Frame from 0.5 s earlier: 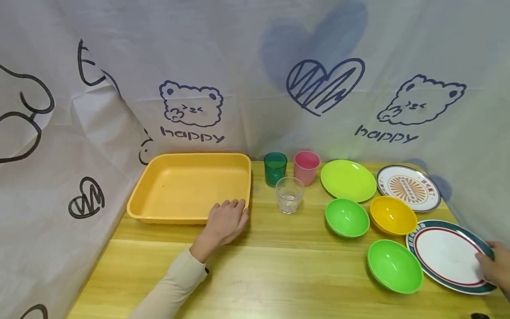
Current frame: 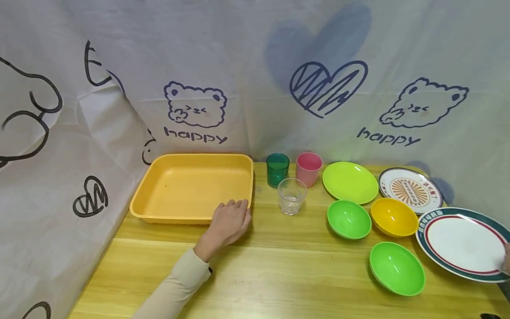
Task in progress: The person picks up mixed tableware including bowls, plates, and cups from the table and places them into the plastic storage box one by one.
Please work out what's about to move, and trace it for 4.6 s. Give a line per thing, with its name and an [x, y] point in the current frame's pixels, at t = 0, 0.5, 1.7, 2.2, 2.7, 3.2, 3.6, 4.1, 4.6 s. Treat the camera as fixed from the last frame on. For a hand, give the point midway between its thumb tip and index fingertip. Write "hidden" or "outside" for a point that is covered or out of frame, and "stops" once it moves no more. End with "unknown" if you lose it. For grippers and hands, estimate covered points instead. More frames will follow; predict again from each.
white plate with teal and red rim: hidden [456, 216] [349, 185] [315, 182] [288, 180] [281, 181] [267, 179] [222, 172] [192, 175]
left hand: [245, 209] [246, 208] [246, 209] [246, 210] [252, 182] [253, 176] [242, 175] [201, 168] [171, 173]

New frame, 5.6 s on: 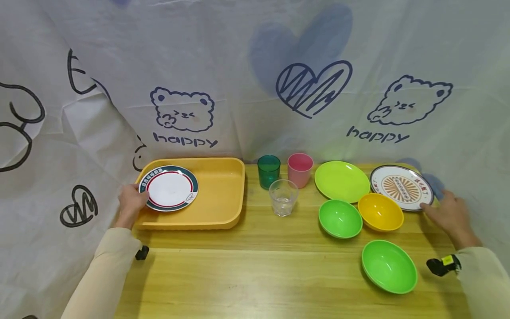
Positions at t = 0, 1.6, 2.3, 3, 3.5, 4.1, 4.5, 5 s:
white plate with orange sunburst: [402, 188] hidden [434, 179] [393, 168] [353, 166] [327, 167] [306, 168] [292, 175]
left hand: [149, 189] [158, 195] [164, 172] [189, 164] [213, 162] [240, 161] [253, 164] [260, 168]

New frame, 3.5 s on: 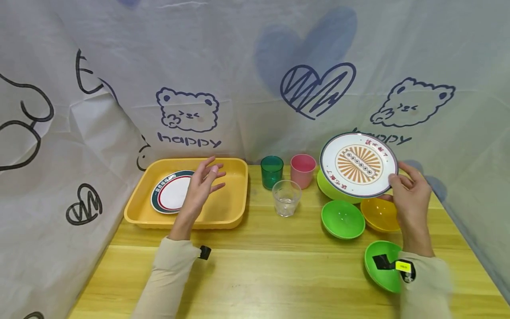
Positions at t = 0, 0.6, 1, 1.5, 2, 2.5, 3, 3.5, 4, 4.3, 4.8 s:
white plate with orange sunburst: [359, 165] [334, 166] [311, 170] [298, 176] [284, 174] [236, 174] [187, 183] [175, 186] [173, 190] [176, 190] [178, 190]
lime green plate: [334, 191] [334, 191] [334, 191] [334, 191] [334, 191] [334, 191] [334, 191] [334, 191] [341, 174] [339, 174] [345, 170]
left hand: [217, 162] [244, 161] [257, 164] [264, 168] [252, 169] [208, 170] [164, 180] [152, 186] [153, 191] [162, 192] [164, 194]
right hand: [386, 168] [361, 166] [340, 166] [325, 166] [315, 163] [334, 161] [349, 166] [356, 171] [357, 182] [359, 187] [366, 172]

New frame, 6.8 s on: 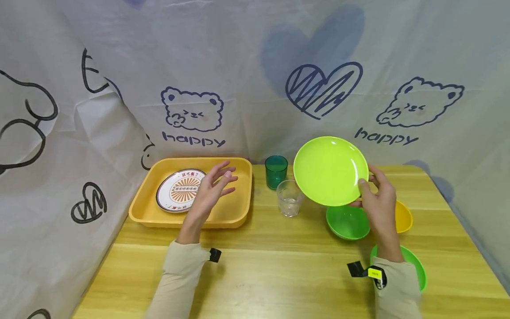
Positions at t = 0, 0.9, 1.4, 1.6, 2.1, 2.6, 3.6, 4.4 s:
lime green plate: [331, 171] [292, 186] [273, 184] [253, 180] [214, 177] [193, 182] [180, 188] [182, 189]
yellow bowl: [400, 217] [400, 217] [400, 217] [400, 217] [400, 217] [400, 217] [388, 214] [399, 213]
left hand: [229, 168] [263, 176] [245, 176] [228, 174] [191, 172] [170, 177] [164, 194] [165, 197]
right hand: [355, 171] [318, 178] [310, 177] [314, 177] [331, 185] [361, 193] [386, 205] [404, 202]

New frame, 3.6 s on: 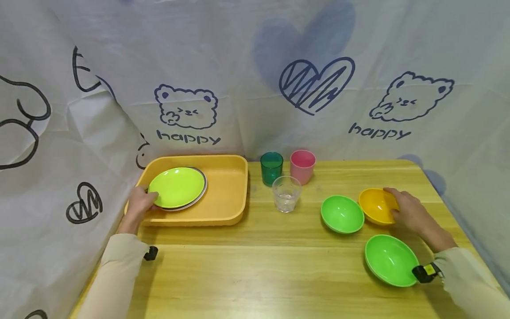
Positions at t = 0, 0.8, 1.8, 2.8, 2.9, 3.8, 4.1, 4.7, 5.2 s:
yellow bowl: [380, 206] [390, 205] [376, 187] [312, 186] [308, 188] [294, 191] [289, 192] [261, 184] [225, 171]
left hand: [159, 193] [161, 195] [186, 166] [234, 172] [238, 173] [271, 179] [270, 182] [241, 175] [211, 166]
right hand: [380, 199] [397, 195] [387, 180] [325, 178] [322, 178] [308, 180] [303, 182] [320, 189] [353, 214]

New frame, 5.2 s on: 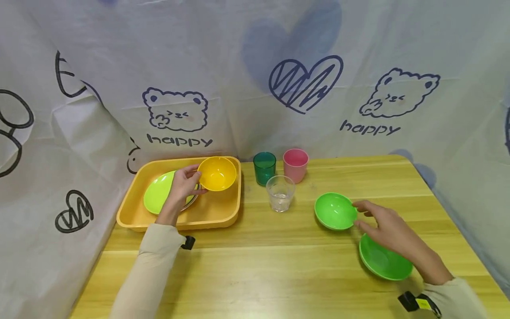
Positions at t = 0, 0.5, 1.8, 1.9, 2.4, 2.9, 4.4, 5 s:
green bowl: [385, 256] [385, 256] [396, 228] [395, 223] [372, 196] [346, 175] [285, 180] [279, 187]
left hand: [203, 168] [204, 169] [206, 169] [206, 168] [215, 166] [227, 166] [266, 172] [263, 178]
right hand: [346, 211] [372, 232] [399, 211] [400, 206] [384, 186] [360, 168] [301, 173] [293, 179]

